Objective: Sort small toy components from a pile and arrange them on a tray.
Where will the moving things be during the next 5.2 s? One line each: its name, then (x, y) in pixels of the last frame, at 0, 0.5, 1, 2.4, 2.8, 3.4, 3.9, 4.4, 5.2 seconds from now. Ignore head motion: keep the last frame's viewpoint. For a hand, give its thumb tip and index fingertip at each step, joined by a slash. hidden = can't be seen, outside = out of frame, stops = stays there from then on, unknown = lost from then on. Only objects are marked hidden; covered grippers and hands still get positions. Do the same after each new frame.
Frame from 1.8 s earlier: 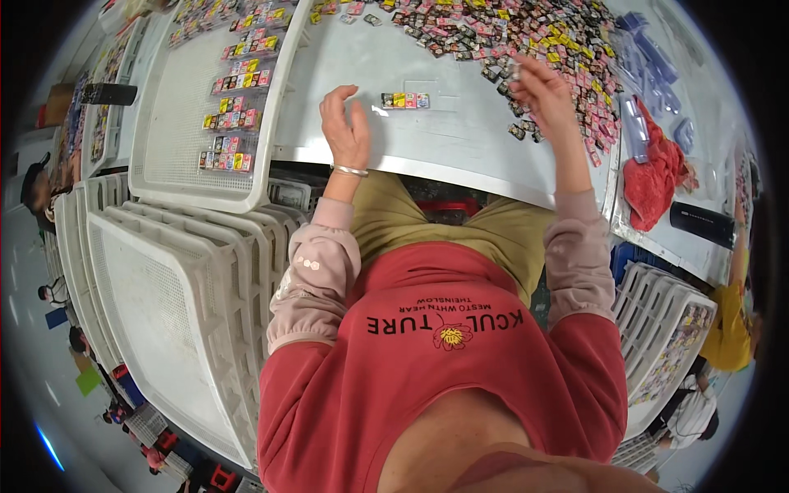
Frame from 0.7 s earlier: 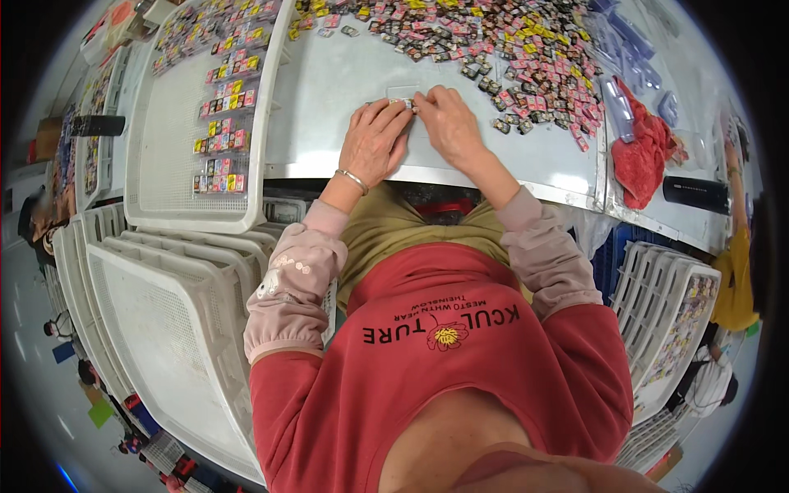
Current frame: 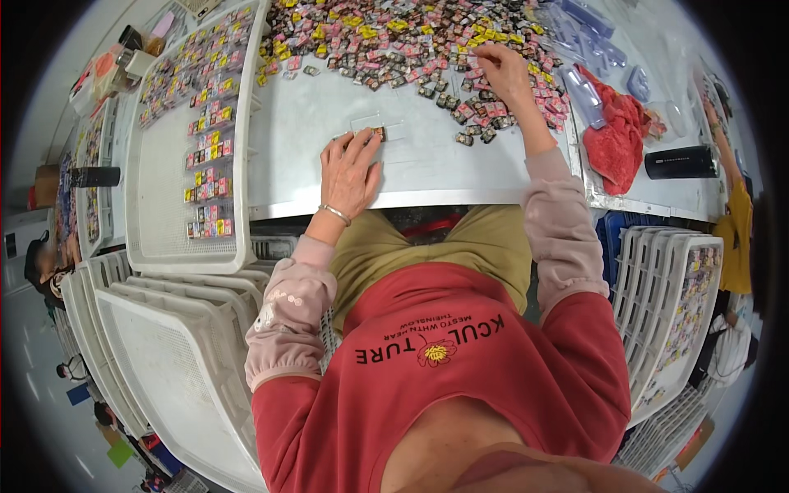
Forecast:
small yellow toy piece: hidden hidden hidden hidden hidden (483, 50) (443, 75) (392, 133) (391, 132)
right hand: (484, 57)/(477, 48) (446, 64)/(444, 58) (456, 74)/(448, 61) (413, 134)/(397, 117) (531, 94)/(525, 80) (482, 55)/(483, 46) (446, 76)/(437, 64) (395, 127)/(396, 121) (408, 138)/(397, 129)

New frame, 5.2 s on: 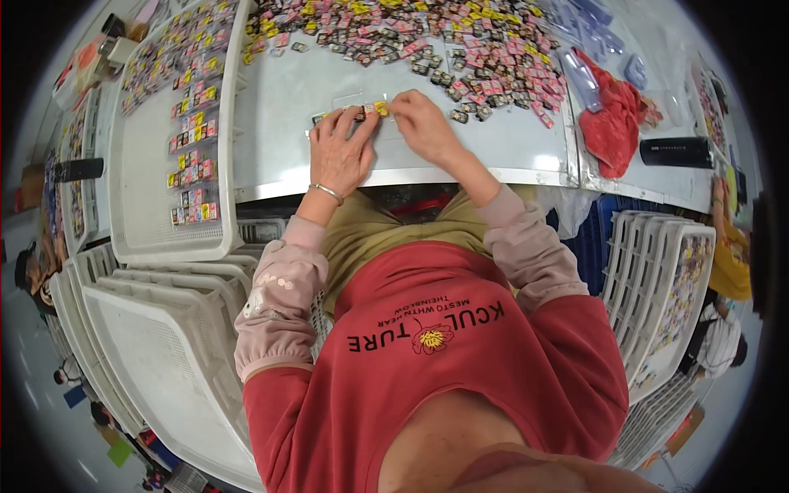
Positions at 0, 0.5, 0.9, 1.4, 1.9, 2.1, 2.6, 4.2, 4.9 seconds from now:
small black toy piece: (460, 116) (454, 114) (395, 85) (342, 103) (335, 96) (328, 99) (332, 97) (338, 105) (336, 104)
left hand: (365, 142)/(377, 115) (365, 141)/(367, 112) (334, 130)/(330, 110) (323, 101)/(334, 93) (321, 100)/(328, 93) (314, 104)/(323, 97) (324, 101)/(328, 93) (357, 142)/(348, 120) (355, 142)/(346, 117)
right hand: (398, 115)/(387, 106) (454, 117)/(453, 103) (403, 79)/(395, 72) (348, 95)/(340, 93) (340, 88)/(332, 85) (340, 94)/(330, 88) (340, 97)/(338, 87) (347, 104)/(341, 103) (345, 112)/(310, 101)

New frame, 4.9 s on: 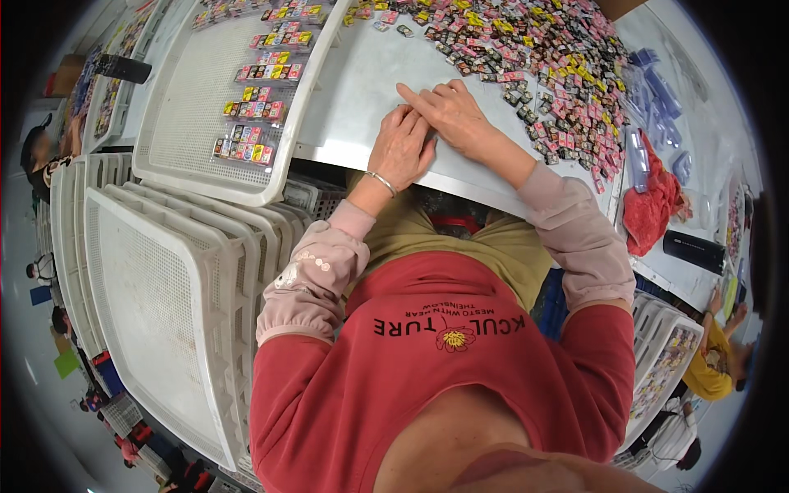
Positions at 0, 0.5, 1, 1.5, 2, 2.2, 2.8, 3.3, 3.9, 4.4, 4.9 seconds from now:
small yellow toy piece: hidden hidden hidden (555, 79) (462, 94) (437, 100) hidden hidden (435, 99) stops
right hand: (432, 110)/(404, 86) (456, 142)/(446, 117) (575, 81)/(575, 72) (552, 83)/(562, 69) (464, 100)/(459, 87) (439, 105)/(436, 97) (436, 110)/(436, 108) (436, 109)/(438, 108) (456, 109)/(448, 104) (437, 103)/(437, 93) (435, 96)/(434, 78)

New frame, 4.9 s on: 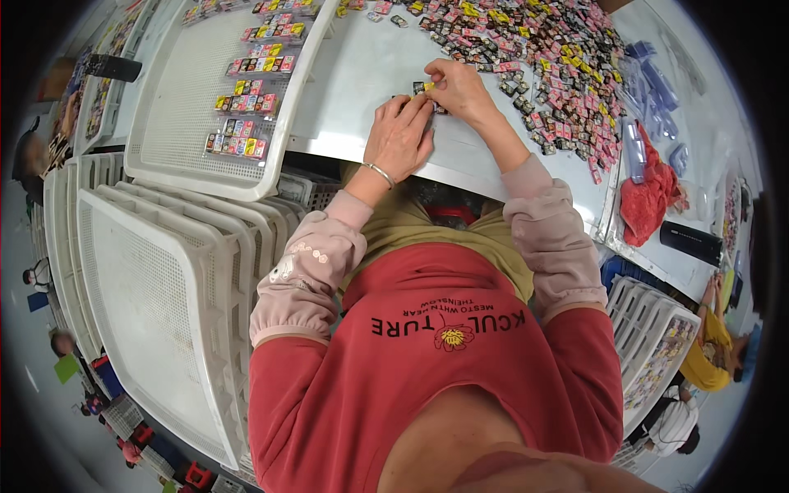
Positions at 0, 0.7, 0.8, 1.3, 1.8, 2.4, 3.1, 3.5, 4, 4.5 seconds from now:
small pink toy piece: hidden hidden hidden hidden hidden (531, 75) (440, 90) stops
left hand: (430, 132)/(431, 104) (428, 133)/(431, 106) (427, 133)/(430, 106) (422, 134)/(433, 104) (419, 131)/(432, 103) (421, 132)/(429, 109) (432, 135)/(442, 106) (429, 135)/(440, 105) (426, 108)/(429, 82) (390, 92)/(380, 87)
right hand: (430, 86)/(429, 68) (431, 84)/(426, 81) (429, 85)/(425, 82) (474, 104)/(463, 92) (553, 100)/(551, 90) (542, 75)/(532, 63) (440, 86)/(442, 80) (454, 83)/(449, 78) (459, 116)/(459, 97) (464, 102)/(464, 99)

